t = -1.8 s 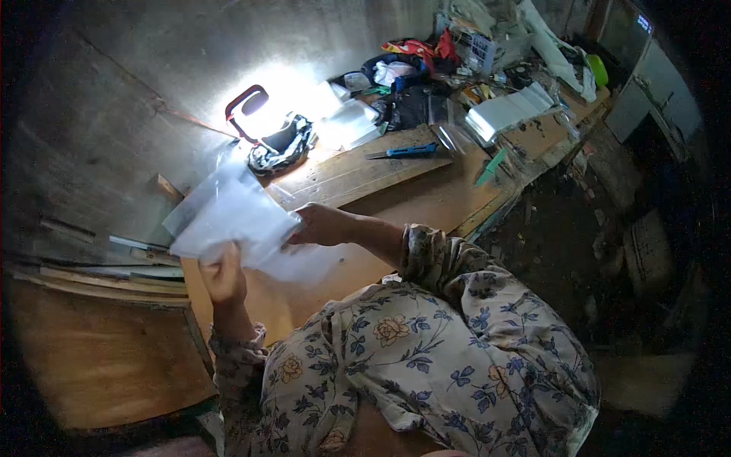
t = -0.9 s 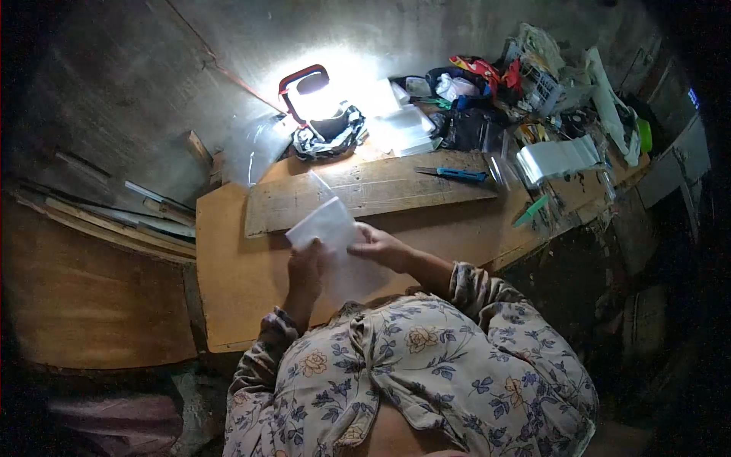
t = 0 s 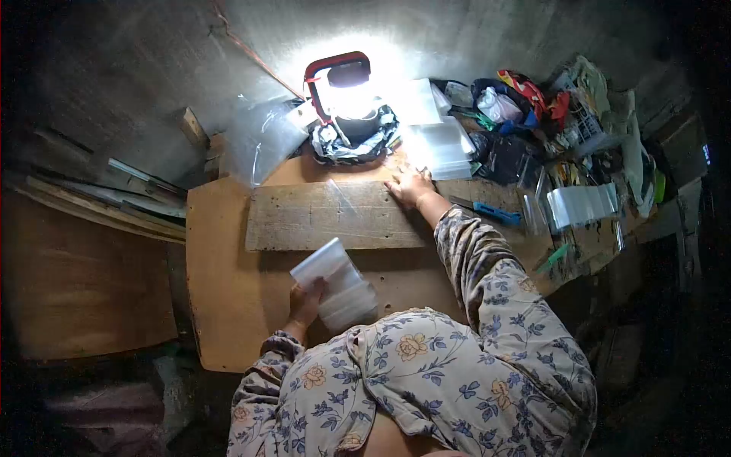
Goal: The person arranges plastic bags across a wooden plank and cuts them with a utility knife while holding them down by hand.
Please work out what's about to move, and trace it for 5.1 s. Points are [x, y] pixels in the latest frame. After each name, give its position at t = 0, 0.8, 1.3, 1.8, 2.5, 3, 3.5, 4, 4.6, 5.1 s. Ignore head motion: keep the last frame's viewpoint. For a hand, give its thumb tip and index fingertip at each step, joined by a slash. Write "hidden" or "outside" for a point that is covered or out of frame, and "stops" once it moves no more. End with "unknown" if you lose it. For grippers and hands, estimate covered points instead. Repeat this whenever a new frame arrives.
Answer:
stack of clear plastic bags: [335, 283] [326, 252] [421, 187] [415, 108] [425, 102] stops
blue utility knife: [490, 211] [490, 211] [490, 211] [490, 211] [490, 211] [490, 211] [481, 217] [491, 184] hidden hidden
long clear plastic strip: hidden hidden hidden hidden hidden hidden hidden [530, 212] [541, 187] [545, 215]
wooden plank: [377, 215] [377, 215] [377, 215] [377, 215] [377, 215] [403, 219] [397, 244] [458, 237] stops
left hand: [323, 280]/[324, 278] [320, 256]/[324, 254] [347, 268]/[341, 255] [340, 286]/[337, 270] [306, 250]/[302, 232] [325, 213]/[310, 185] [328, 248]/[307, 218] [366, 250]/[367, 243] [388, 309]/[387, 293] [536, 221]/[531, 227]
right hand: [386, 181]/[390, 171] [349, 250]/[346, 232] [437, 174]/[433, 164] [426, 112]/[426, 114] [403, 265]/[411, 237] [412, 318]/[428, 298] [486, 248]/[494, 228] [498, 200]/[505, 190] [533, 200]/[548, 195] [514, 221]/[515, 220]

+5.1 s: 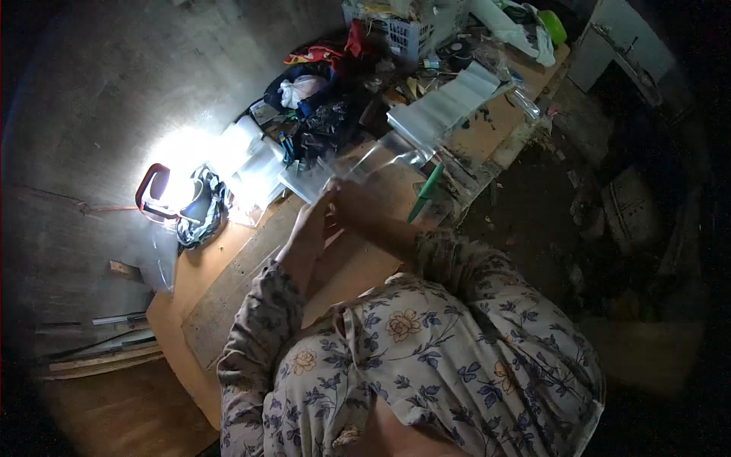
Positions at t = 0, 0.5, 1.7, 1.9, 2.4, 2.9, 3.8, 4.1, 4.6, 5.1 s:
long clear plastic strip: [348, 171] [348, 188] [229, 264] [226, 260] [246, 265] [303, 195] [228, 242] [249, 246] [258, 253] [196, 242]
folded pile of plastic film: [445, 107] [443, 110] [402, 130] [402, 130] [402, 130] [402, 130] [421, 86] [414, 139] [407, 136] [428, 54]
left hand: [328, 190]/[339, 194] [326, 200]/[334, 206] [117, 347]/[116, 340] [106, 356]/[104, 349] [141, 334]/[144, 328] [306, 187]/[320, 198] [153, 273]/[162, 264] [160, 311]/[161, 303] [176, 309]/[182, 307] [125, 338]/[105, 336]
right hand: [324, 200]/[329, 196] [390, 150]/[392, 141] [323, 193]/[330, 172] [318, 180]/[335, 154] [333, 195]/[343, 167] [323, 195]/[327, 194] outside [452, 78]/[457, 65] [365, 192]/[361, 176] [453, 17]/[458, 3]

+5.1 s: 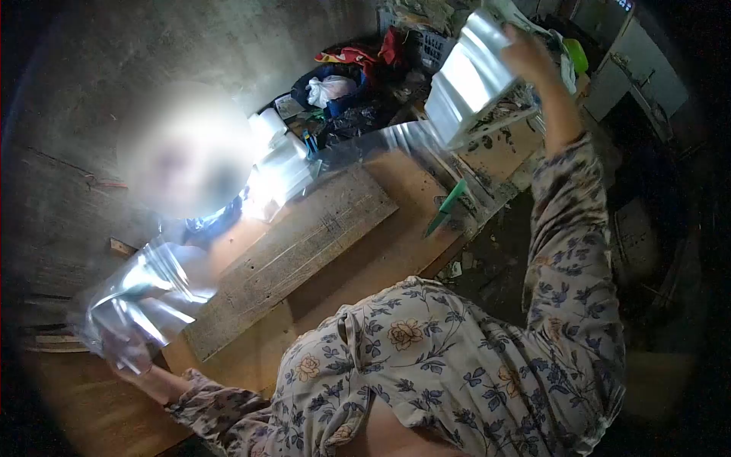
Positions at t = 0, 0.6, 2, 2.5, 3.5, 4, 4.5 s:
long clear plastic strip: [228, 234] [263, 260] [330, 214] [326, 224] [261, 264] stops
folded pile of plastic film: [471, 78] [459, 118] [459, 118] [430, 145] [450, 138] [449, 142] [465, 125]
left hand: [124, 325]/[102, 320] [102, 347]/[90, 343] [349, 194]/[358, 205] [344, 211]/[349, 220] [153, 321]/[148, 302] [156, 310]/[163, 301] [131, 320]/[127, 311]
right hand: [498, 46]/[503, 32] [388, 168]/[403, 142] [352, 206]/[352, 200] [393, 184]/[394, 170] [494, 89]/[499, 76] [406, 190]/[404, 165] [426, 138]/[428, 133]

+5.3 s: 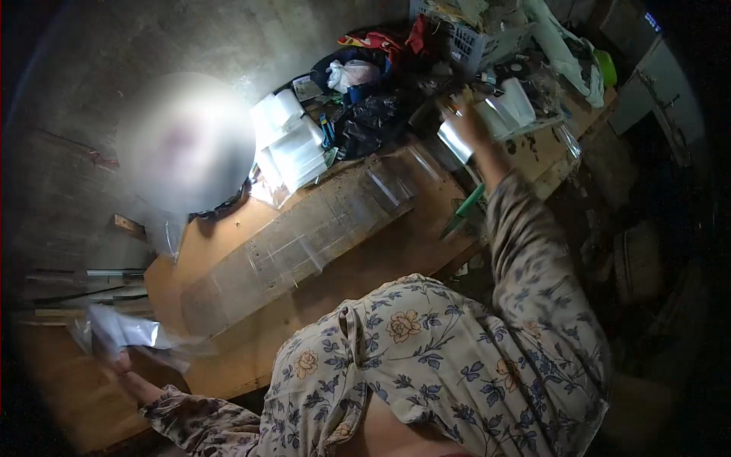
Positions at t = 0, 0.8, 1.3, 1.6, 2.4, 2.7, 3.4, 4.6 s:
long clear plastic strip: [268, 268] [329, 214] [331, 220] [327, 217] [282, 248] [285, 245] [312, 228] [279, 256]
folded pile of plastic film: [485, 120] [479, 133] [476, 130] [468, 116] [485, 134] [491, 136] stops
left hand: [110, 314]/[112, 304] [362, 194]/[376, 203] [348, 215]/[354, 218] [297, 221]/[307, 222] [193, 264]/[194, 261] [194, 281]/[198, 269] [208, 233]/[228, 235] [204, 314]/[194, 315]
right hand: [444, 113]/[455, 100] [362, 217]/[364, 213] [421, 160]/[427, 153] [483, 103]/[482, 100] [481, 102]/[487, 86] [368, 195]/[372, 168] [426, 125]/[419, 103] [392, 225]/[371, 206]

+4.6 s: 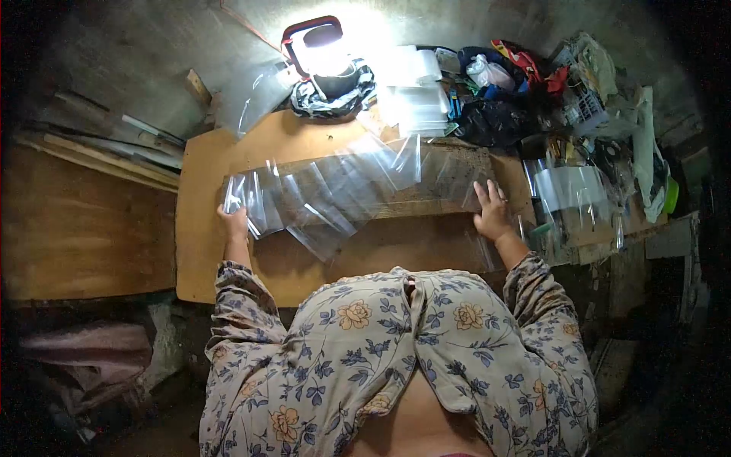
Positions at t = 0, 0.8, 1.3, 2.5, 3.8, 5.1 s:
stack of clear plastic bags: [409, 66] [409, 66] [399, 67] [388, 166] [323, 243] [322, 250]
long clear plastic strip: [365, 183] [325, 206] stops
left hand: [242, 204]/[228, 201] [371, 199]/[354, 170] unknown
right hand: [481, 211]/[475, 186] [448, 88]/[443, 66] [430, 72]/[422, 61] [410, 161]/[398, 126] [333, 212]/[341, 212] [330, 243]/[329, 219]

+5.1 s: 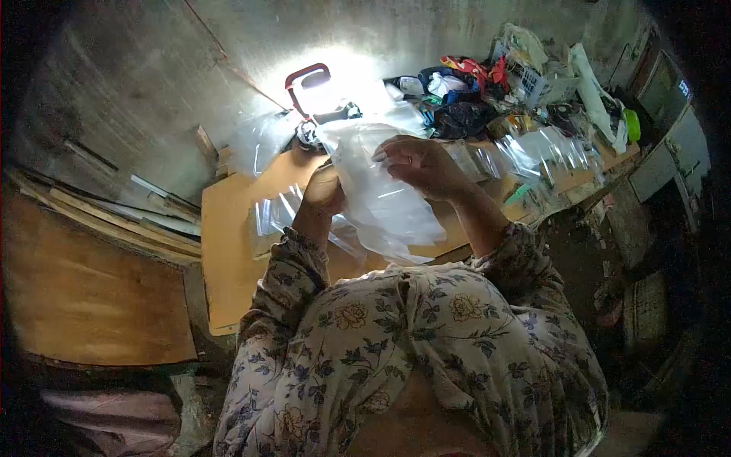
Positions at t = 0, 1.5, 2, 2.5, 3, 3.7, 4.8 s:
stack of clear plastic bags: [377, 189] [372, 191] [383, 191] [444, 218] [380, 169] [392, 86] [405, 96]
left hand: [341, 158]/[357, 156] [344, 152]/[356, 144] [349, 147]/[360, 151] [390, 170]/[419, 160] [352, 142]/[360, 141] [364, 215]/[350, 194] [369, 213]/[362, 198]
right hand: [385, 167]/[380, 156] [379, 206]/[378, 153] [393, 179]/[399, 156] [446, 145]/[436, 142] [404, 158]/[394, 146] [398, 77]/[400, 83] [509, 192]/[513, 188]

